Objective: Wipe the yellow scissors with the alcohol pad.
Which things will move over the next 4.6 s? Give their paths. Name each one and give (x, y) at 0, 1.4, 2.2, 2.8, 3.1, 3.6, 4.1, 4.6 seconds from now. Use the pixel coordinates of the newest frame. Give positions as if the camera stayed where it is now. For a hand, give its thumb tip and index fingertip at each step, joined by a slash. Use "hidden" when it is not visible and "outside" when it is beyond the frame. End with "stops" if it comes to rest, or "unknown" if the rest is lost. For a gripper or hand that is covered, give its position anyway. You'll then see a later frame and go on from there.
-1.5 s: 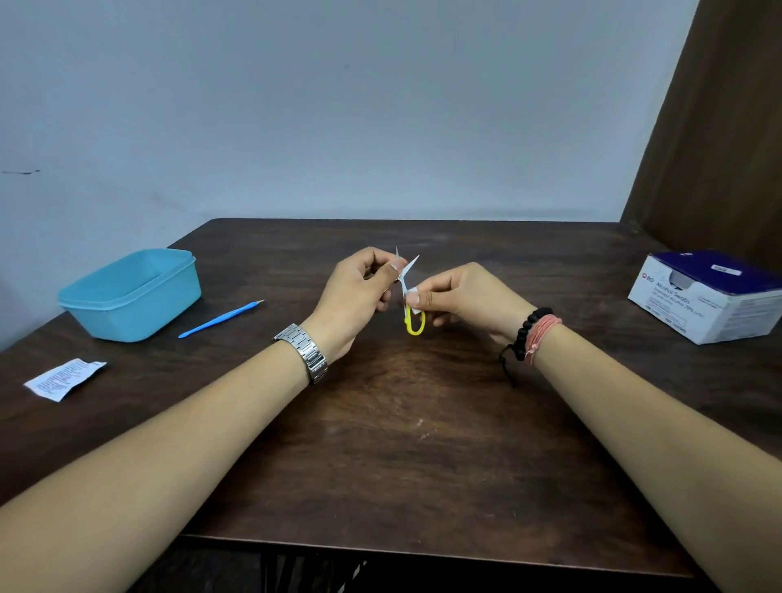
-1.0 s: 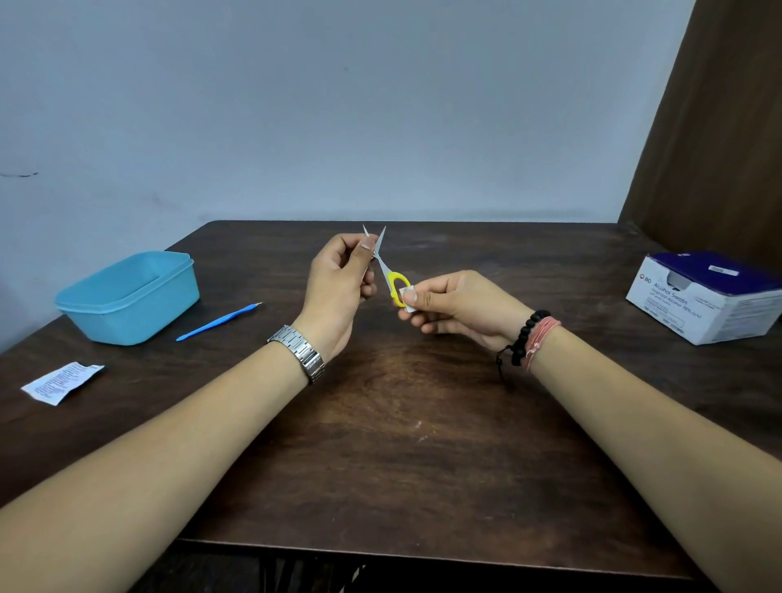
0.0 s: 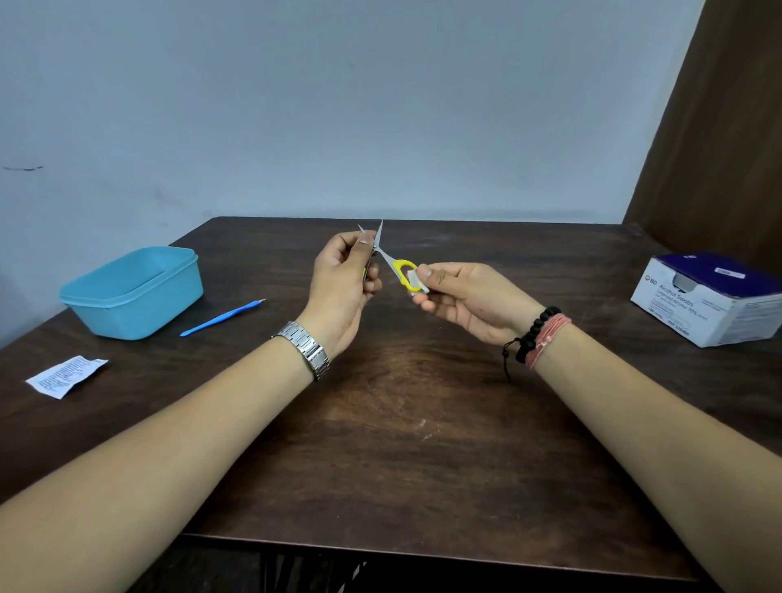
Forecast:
yellow-handled scissors: (386, 258) (401, 287) (383, 266) (388, 268) (402, 278) (405, 259) (412, 269) (406, 270)
white alcohol pad: (418, 280) (407, 295) (407, 292) (411, 288) (406, 286) (420, 255) (427, 257) (438, 255)
left hand: (369, 236)/(376, 239) (388, 265)/(396, 266) (370, 253)/(377, 250) (376, 251)/(384, 252) (393, 259)/(401, 259) (382, 254)/(411, 242) (416, 263)/(427, 244) (397, 255)/(414, 256)
right hand: (419, 271)/(406, 278) (411, 294)/(413, 294) (409, 294)/(414, 292) (413, 289)/(416, 288) (406, 282)/(414, 284) (424, 256)/(423, 258) (425, 257)/(419, 256) (439, 258)/(437, 252)

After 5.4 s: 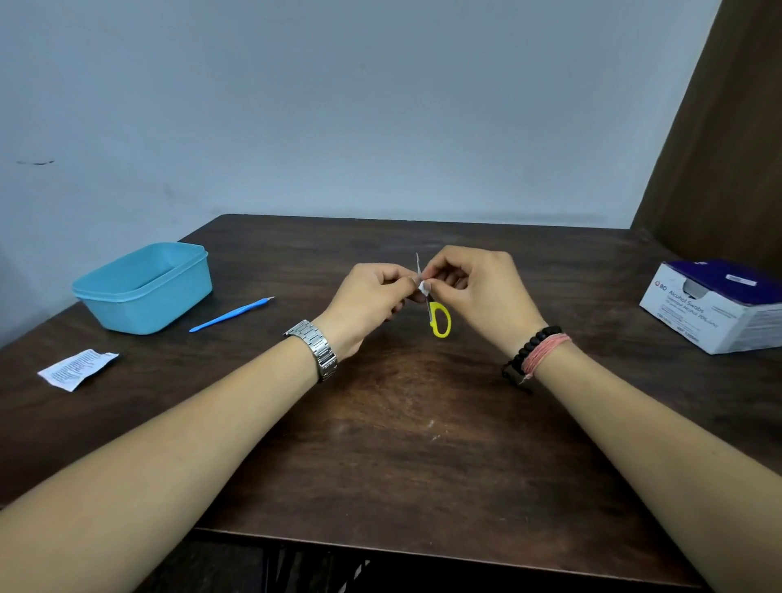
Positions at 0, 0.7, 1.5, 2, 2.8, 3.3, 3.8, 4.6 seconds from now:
yellow-handled scissors: (429, 302) (408, 287) (417, 291) (429, 305) (431, 304) (429, 306) (422, 292) (397, 292)
white alcohol pad: (423, 287) (416, 304) (419, 295) (427, 285) (441, 278) (427, 286) (426, 280) (406, 286)
left hand: (418, 277)/(428, 285) (394, 273)/(407, 280) (404, 275)/(415, 287) (415, 285)/(425, 293) (418, 286)/(427, 295) (415, 286)/(426, 295) (408, 276)/(420, 285) (396, 273)/(412, 268)
right hand: (428, 285)/(426, 284) (422, 300)/(421, 299) (432, 293)/(425, 290) (435, 283)/(433, 282) (447, 275)/(447, 274) (435, 285)/(435, 284) (430, 278)/(434, 278) (408, 284)/(411, 287)

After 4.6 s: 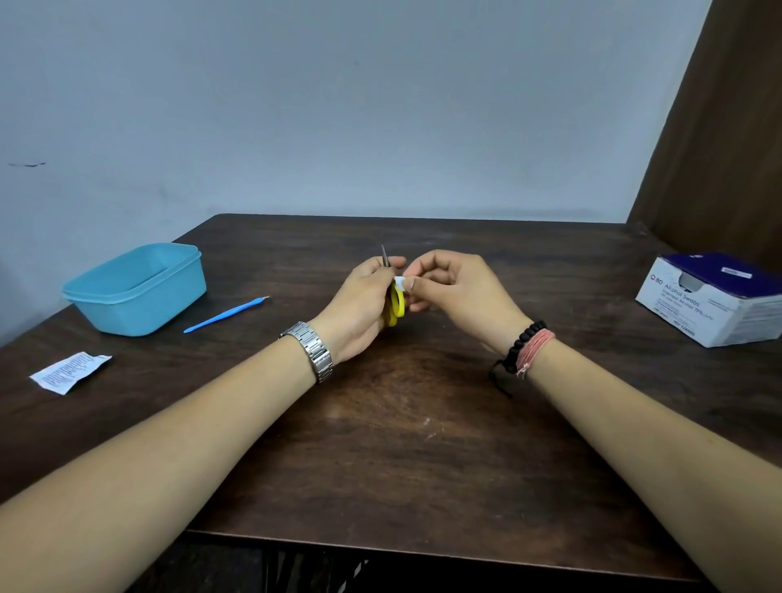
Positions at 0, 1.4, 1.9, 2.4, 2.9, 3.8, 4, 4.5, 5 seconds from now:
yellow-handled scissors: (392, 290) (400, 304) (398, 311) (385, 288) (383, 283) (395, 289) (380, 280) (388, 279) (424, 303)
white alcohol pad: (401, 284) (399, 293) (389, 302) (399, 305) (408, 300) (412, 289) (407, 306) (386, 315) (419, 277)
left hand: (391, 271)/(406, 265) (396, 267)/(420, 263) (396, 265)/(412, 264) (378, 256)/(392, 255) (373, 251)/(387, 250) (386, 253)/(406, 256) (367, 246)/(386, 248) (379, 249)/(402, 253) (428, 305)/(451, 272)
right hand: (403, 282)/(406, 284) (411, 295)/(404, 295) (404, 302)/(397, 302) (409, 303)/(405, 303) (421, 297)/(414, 299) (422, 288)/(416, 288) (417, 301)/(411, 303) (397, 310)/(393, 311) (428, 275)/(425, 276)

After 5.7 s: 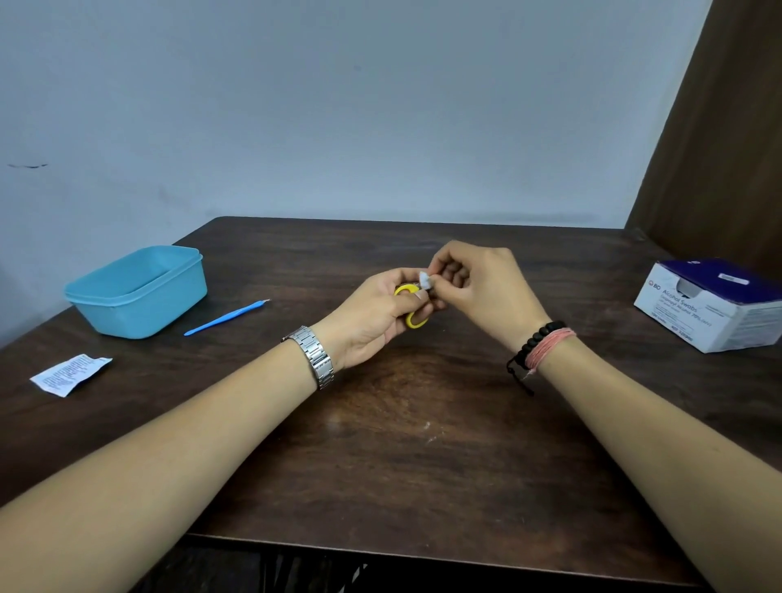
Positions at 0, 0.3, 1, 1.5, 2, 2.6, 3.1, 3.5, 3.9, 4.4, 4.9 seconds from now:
yellow-handled scissors: (415, 296) (425, 289) (423, 286) (426, 279) (425, 283) (424, 282) (426, 282) (424, 279) (413, 278) (310, 271) (130, 280)
white alcohol pad: (424, 280) (440, 267) (437, 268) (459, 250) (443, 254) (443, 254) (445, 249) (446, 248) (478, 230) (432, 250) (420, 273)
left hand: (428, 295)/(439, 279) (429, 297)/(442, 279) (424, 293)/(438, 277) (423, 291)/(434, 274) (424, 291)/(435, 276) (423, 288)/(435, 281) (425, 288)/(436, 281) (421, 286)/(431, 278) (410, 281)/(422, 281) (314, 261)/(316, 256) (136, 269)/(138, 269)
right hand: (434, 280)/(433, 277) (447, 264)/(450, 264) (447, 268)/(446, 265) (462, 255)/(463, 252) (443, 261)/(437, 258) (437, 259)/(431, 260) (439, 255)/(433, 255) (442, 252)/(435, 253) (474, 234)/(479, 222) (432, 255)/(425, 248) (418, 273)/(416, 270)

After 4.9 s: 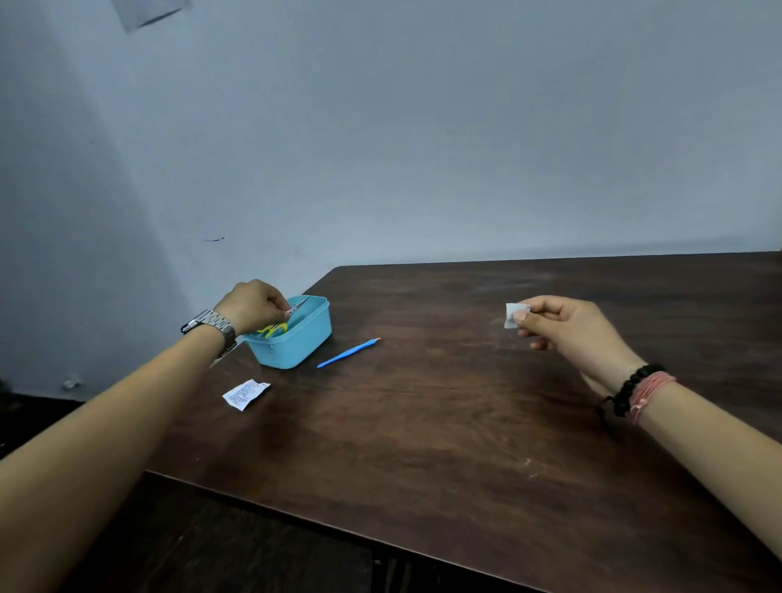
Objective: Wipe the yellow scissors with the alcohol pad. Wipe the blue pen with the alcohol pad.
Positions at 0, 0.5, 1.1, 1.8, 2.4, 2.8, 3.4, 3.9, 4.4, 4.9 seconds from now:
white alcohol pad: (516, 314) (507, 324) (501, 332) (502, 333) (558, 300) (523, 300) (538, 298) (530, 309) (533, 300) (528, 300)
blue pen: (349, 352) (349, 352) (349, 352) (367, 347) (528, 305) (510, 314) (528, 317) (527, 321) (527, 316) (524, 314)
left hand: (285, 315)/(287, 314) (286, 319)/(301, 326) (295, 320)/(300, 332) (363, 343)/(366, 339) (528, 308)/(527, 299) (515, 310)/(502, 304) (529, 323)/(521, 317) (527, 327)/(521, 327) (525, 320)/(523, 328) (523, 320)/(521, 329)
right hand: (513, 314)/(512, 312) (505, 324)/(500, 319) (503, 331)/(494, 326) (501, 333)/(495, 329) (559, 301)/(556, 296) (534, 308)/(522, 297) (536, 298)/(527, 293) (528, 304)/(516, 304) (531, 300)/(524, 293) (529, 303)/(521, 294)

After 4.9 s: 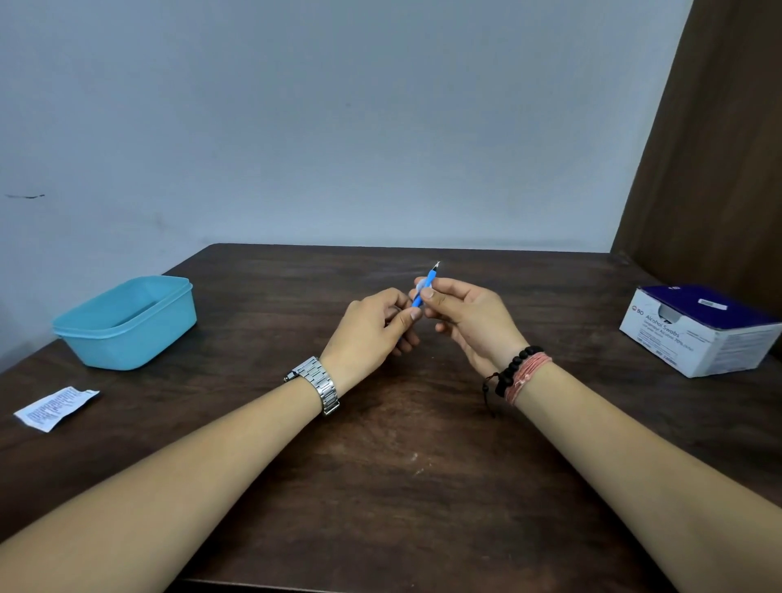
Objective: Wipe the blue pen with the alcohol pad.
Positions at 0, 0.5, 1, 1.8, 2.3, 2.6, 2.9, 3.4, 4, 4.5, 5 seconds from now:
white alcohol pad: (420, 287) (422, 286) (432, 280) (448, 269) (443, 271) (445, 271) (445, 269) (448, 269) (471, 259) (438, 274) (425, 288)
left hand: (416, 308)/(413, 317) (421, 310)/(423, 320) (425, 313)/(427, 322) (428, 319)/(422, 326) (425, 319)/(421, 326) (426, 318)/(422, 327) (425, 318)/(423, 326) (426, 318)/(418, 325) (426, 319)/(420, 328) (416, 308)/(427, 326) (415, 304)/(423, 324)
right hand: (422, 290)/(414, 281) (424, 290)/(416, 279) (430, 279)/(422, 280) (441, 270)/(431, 270) (438, 272)/(426, 274) (439, 271)/(427, 274) (439, 271)/(429, 274) (440, 270)/(431, 273) (464, 259)/(456, 258) (435, 279)/(423, 274) (424, 287)/(412, 283)

